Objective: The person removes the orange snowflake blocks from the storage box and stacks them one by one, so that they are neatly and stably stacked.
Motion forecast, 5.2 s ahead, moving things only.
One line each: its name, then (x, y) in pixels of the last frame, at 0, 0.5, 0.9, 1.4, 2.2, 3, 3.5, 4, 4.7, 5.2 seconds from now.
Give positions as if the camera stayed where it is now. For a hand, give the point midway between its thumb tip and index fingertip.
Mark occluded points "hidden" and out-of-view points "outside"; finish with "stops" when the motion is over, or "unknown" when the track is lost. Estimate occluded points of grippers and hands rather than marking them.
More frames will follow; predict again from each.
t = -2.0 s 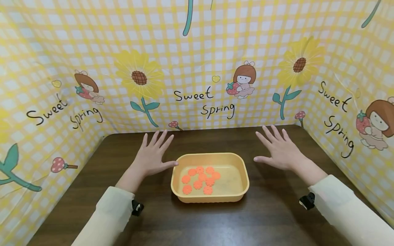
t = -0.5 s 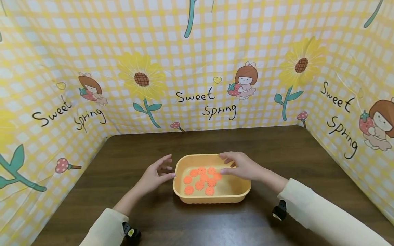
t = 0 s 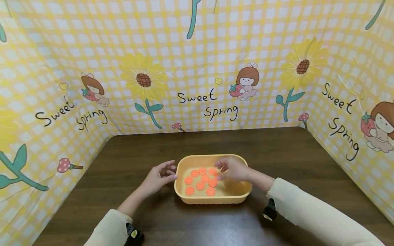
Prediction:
orange snowflake block: (219, 177) (219, 177) (219, 177) (219, 178) (219, 178) (219, 177) (220, 176) (220, 166) (237, 147) (250, 145)
right hand: (209, 172) (211, 176) (211, 178) (212, 179) (212, 179) (213, 178) (213, 176) (214, 165) (230, 146) (242, 143)

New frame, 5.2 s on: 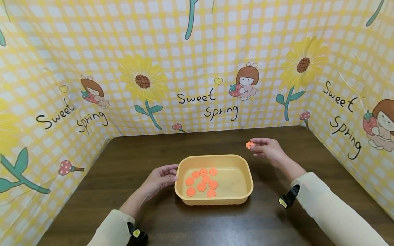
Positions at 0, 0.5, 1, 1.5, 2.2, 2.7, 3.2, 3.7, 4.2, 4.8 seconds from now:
orange snowflake block: (250, 145) (257, 148) (261, 151) (261, 154) (259, 156) stops
right hand: (243, 143) (251, 147) (255, 151) (254, 153) (252, 156) (252, 157) (252, 156) (245, 149) (228, 150) (211, 165)

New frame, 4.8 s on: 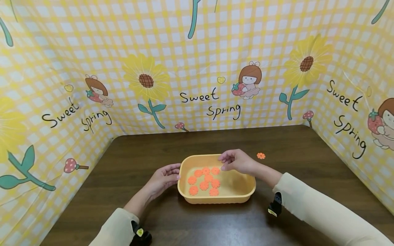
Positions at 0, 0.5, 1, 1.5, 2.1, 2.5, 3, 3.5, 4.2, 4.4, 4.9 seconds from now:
orange snowflake block: (215, 184) (215, 184) (215, 184) (215, 184) (217, 184) (217, 184) (216, 184) (216, 176) (224, 161) (228, 156) (243, 146)
right hand: (214, 164) (208, 174) (209, 180) (209, 184) (209, 185) (209, 185) (209, 184) (210, 177) (216, 161) (219, 156) (234, 147)

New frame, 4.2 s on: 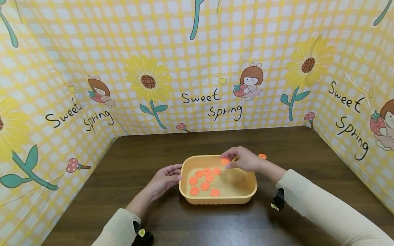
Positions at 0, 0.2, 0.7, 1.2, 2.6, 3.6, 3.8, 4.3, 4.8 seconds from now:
orange snowflake block: (225, 161) (229, 157) (244, 147) (257, 145) (262, 155) stops
right hand: (217, 161) (221, 157) (235, 147) (248, 146) (253, 155) (252, 156) (253, 156) (253, 152) (244, 145)

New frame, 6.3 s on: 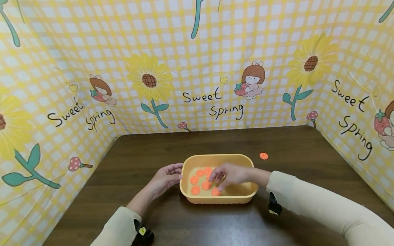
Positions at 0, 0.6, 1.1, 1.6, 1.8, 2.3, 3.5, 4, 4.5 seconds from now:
orange snowflake block: (216, 192) (216, 192) (216, 192) (216, 192) (216, 191) (217, 181) (239, 151) (257, 145) (263, 147)
right hand: (208, 185) (209, 192) (209, 192) (210, 193) (209, 191) (209, 182) (230, 151) (247, 145) (254, 147)

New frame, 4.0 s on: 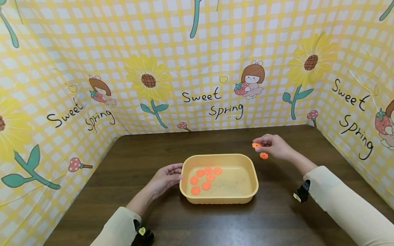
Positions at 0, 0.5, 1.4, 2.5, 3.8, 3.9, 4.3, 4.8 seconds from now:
orange snowflake block: (257, 145) (263, 147) (264, 153) stops
right hand: (247, 145) (254, 147) (255, 152) (254, 154) (255, 150) (255, 148) (252, 145) (245, 143)

